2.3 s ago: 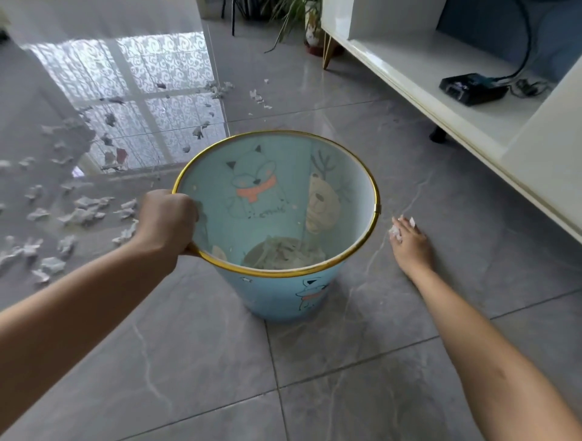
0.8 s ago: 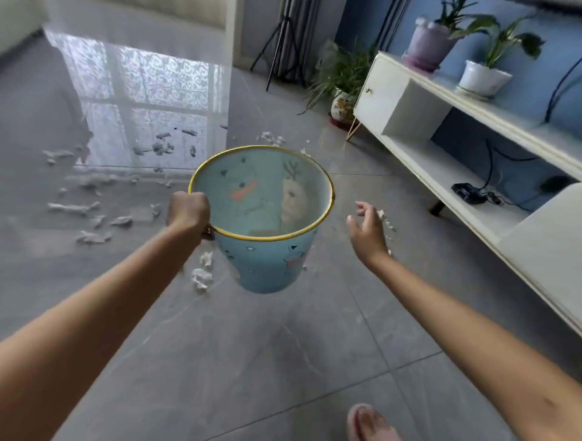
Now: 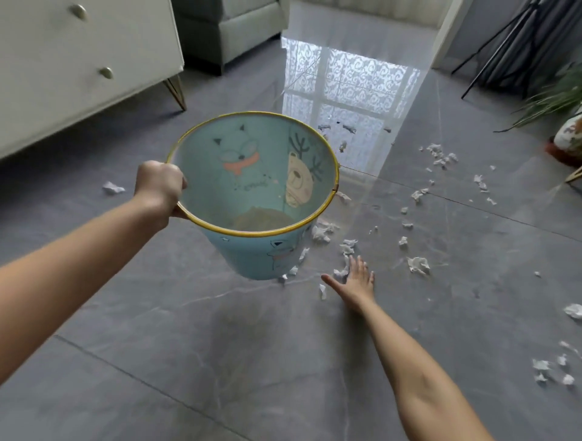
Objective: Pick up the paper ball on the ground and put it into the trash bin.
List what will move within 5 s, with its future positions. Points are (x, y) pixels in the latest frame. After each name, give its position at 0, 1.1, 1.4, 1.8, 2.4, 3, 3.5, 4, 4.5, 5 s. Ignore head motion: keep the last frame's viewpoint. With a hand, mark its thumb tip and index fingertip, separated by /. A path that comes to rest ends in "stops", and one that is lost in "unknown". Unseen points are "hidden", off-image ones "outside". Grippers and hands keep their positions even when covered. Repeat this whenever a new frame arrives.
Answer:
blue trash bin with gold rim: (255, 193) (186, 250) (188, 253) (187, 254) (203, 232) (204, 231) (199, 231) (150, 273) outside outside
crumpled white paper piece: (342, 271) (276, 189) (162, 168) hidden hidden hidden hidden hidden hidden hidden
bunch of twisted white paper scraps: (349, 246) (349, 246) (349, 245) (348, 244) (348, 242) (290, 238) (303, 260) stops
left hand: (183, 183)/(186, 179) (105, 243)/(107, 243) (106, 247)/(111, 246) (106, 246)/(110, 247) (119, 217)/(128, 220) (120, 220)/(125, 224) (117, 222)/(121, 216) (26, 270)/(43, 266) outside outside
right hand: (321, 275)/(349, 255) (274, 189)/(271, 200) (172, 164)/(180, 187) (214, 171)/(202, 186) (335, 242)/(357, 237) (260, 246)/(265, 235) (320, 253)/(327, 263) (132, 160)/(148, 200) outside (70, 229)/(73, 207)

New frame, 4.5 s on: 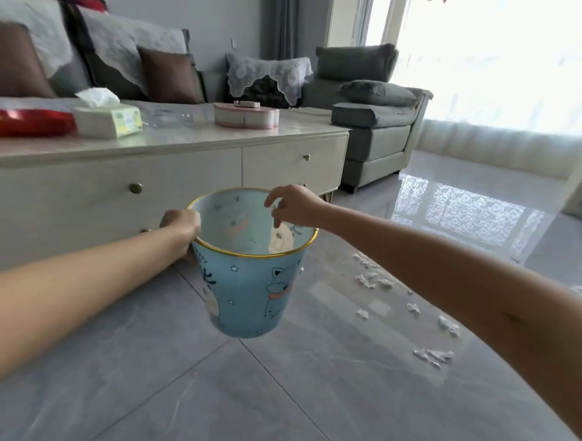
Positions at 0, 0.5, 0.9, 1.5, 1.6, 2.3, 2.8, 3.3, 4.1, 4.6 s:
blue trash bin with gold rim: (250, 259) (215, 257) (213, 252) (227, 248) (229, 247) (228, 246) (292, 251) (305, 252) (306, 252) (307, 261)
small crumpled white paper wad: (279, 252) (279, 252) (279, 252) (279, 254) (281, 254) (303, 276) (349, 312) (352, 314) hidden hidden
left hand: (189, 224)/(195, 224) (168, 244)/(170, 246) (173, 248)/(169, 247) (183, 240)/(177, 244) (185, 237)/(180, 241) (188, 237)/(183, 239) (259, 236)/(257, 237) (269, 235)/(268, 236) (270, 237)/(270, 239) (271, 248)/(271, 248)
right hand: (276, 210)/(266, 206) (289, 266)/(291, 254) (269, 318)/(275, 303) (264, 264)/(268, 252) (264, 262)/(269, 249) (293, 291)/(299, 278) (354, 312)/(356, 294) (333, 329)/(360, 304) (358, 234)/(353, 248) (332, 231)/(328, 247)

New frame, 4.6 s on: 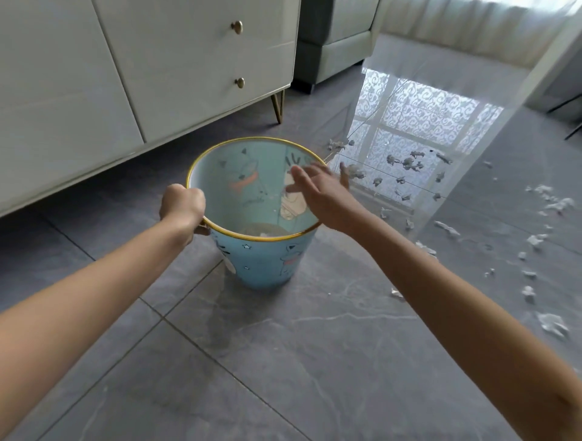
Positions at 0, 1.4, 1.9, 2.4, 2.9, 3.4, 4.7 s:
blue trash bin with gold rim: (259, 211) (285, 231) (340, 243) (360, 223) (322, 215) (319, 214) (315, 210)
bunch of twisted white paper scraps: (397, 294) (397, 294) (397, 294) (397, 294) (402, 247) (362, 245) hidden
left hand: (196, 198)/(197, 197) (225, 210)/(226, 210) (278, 214)/(281, 216) (307, 203)/(308, 203) (267, 193)/(270, 199) (257, 195)/(259, 200) (258, 197)/(251, 200)
right hand: (295, 165)/(289, 189) (315, 194)/(323, 182) (416, 219)/(409, 209) (406, 305)/(434, 282) (393, 250)/(428, 234) (367, 239)/(370, 241) (371, 234)/(382, 246)

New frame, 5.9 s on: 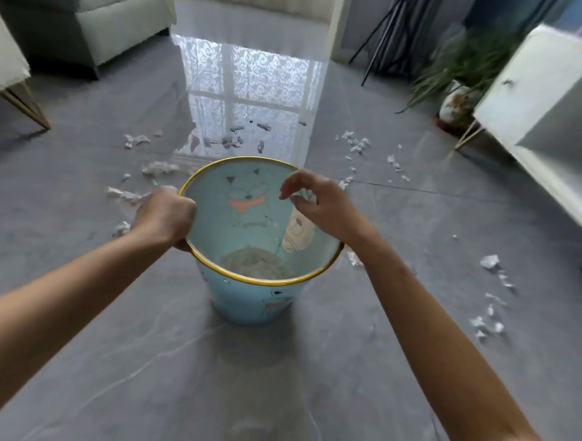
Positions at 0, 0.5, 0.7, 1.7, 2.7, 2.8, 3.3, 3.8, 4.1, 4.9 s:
blue trash bin with gold rim: (258, 237) (448, 274) (465, 254) (464, 232) (455, 227) (442, 228) (369, 207) (264, 220) (259, 221) (231, 220)
bunch of small white paper scraps: (487, 325) (487, 325) (487, 325) (498, 286) hidden hidden hidden hidden hidden hidden
crumpled white paper ball: (354, 259) (354, 259) (354, 259) (354, 259) (354, 259) (354, 259) (354, 259) (354, 259) (354, 259) (332, 230)
left hand: (186, 211)/(189, 213) (388, 229)/(388, 237) (411, 220)/(416, 226) (423, 197)/(426, 201) (389, 199)/(389, 198) (372, 197)/(379, 200) (300, 176)/(309, 175) (196, 204)/(201, 198) (190, 201)/(192, 198) (163, 202)/(167, 200)
right hand: (293, 197)/(284, 191) (493, 349)/(542, 344) (491, 349)/(533, 342) (502, 292)/(501, 286) outside outside (445, 310)/(477, 315) (329, 258)/(344, 242) (385, 275)/(402, 276) (316, 232)/(348, 207)

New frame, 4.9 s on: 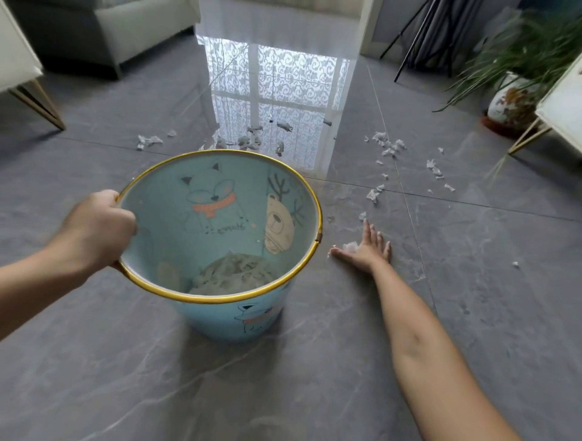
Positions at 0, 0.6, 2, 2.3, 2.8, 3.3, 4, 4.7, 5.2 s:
blue trash bin with gold rim: (221, 243) (230, 242) (160, 185) (149, 151) (54, 120) outside outside outside outside
bunch of crumpled white paper: hidden hidden hidden (134, 245) (134, 245) (134, 245) (147, 236) (124, 247) (87, 156)
left hand: (133, 222)/(135, 221) (125, 220)/(130, 215) (68, 206)/(75, 188) (63, 162)/(58, 144) outside outside outside outside outside
right hand: (330, 249)/(369, 219) (322, 252)/(332, 255) (320, 309)/(373, 315) (326, 240)/(360, 242) (212, 224)/(220, 208) (136, 237)/(182, 207) (127, 195)/(146, 181) (99, 253)/(105, 234) (77, 153)/(84, 166)

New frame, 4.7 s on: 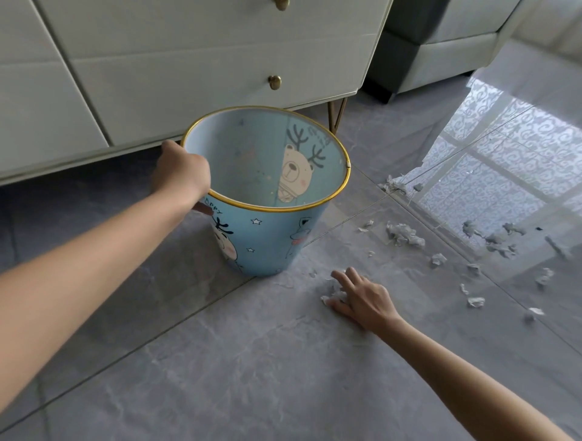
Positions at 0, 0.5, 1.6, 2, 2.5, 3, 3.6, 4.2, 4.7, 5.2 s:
blue trash bin with gold rim: (265, 186) (265, 189) (307, 211) (307, 208) (292, 181) (296, 176) (295, 176) (292, 178) (302, 182) (308, 184)
bunch of crumpled white paper: (336, 294) (377, 209) hidden hidden hidden hidden hidden hidden hidden hidden
crumpled white paper clump: (405, 235) (405, 235) (405, 235) (405, 235) (405, 235) (372, 242) (330, 252) (380, 293) (382, 304) (421, 257)
left hand: (182, 160)/(171, 151) (181, 161)/(172, 152) (232, 181)/(228, 171) (235, 179)/(231, 169) (225, 160)/(218, 152) (226, 151)/(217, 145) (224, 147)/(211, 141) (224, 154)/(209, 145) (237, 162)/(224, 151) (244, 162)/(231, 152)
right hand: (326, 298)/(335, 277) (377, 207)/(377, 225) (382, 147)/(376, 182) (362, 160)/(351, 148) (382, 281)/(419, 269) (383, 214)/(391, 204) (333, 258)/(326, 252) (379, 308)/(381, 287) (374, 318)/(405, 300) (428, 258)/(420, 279)

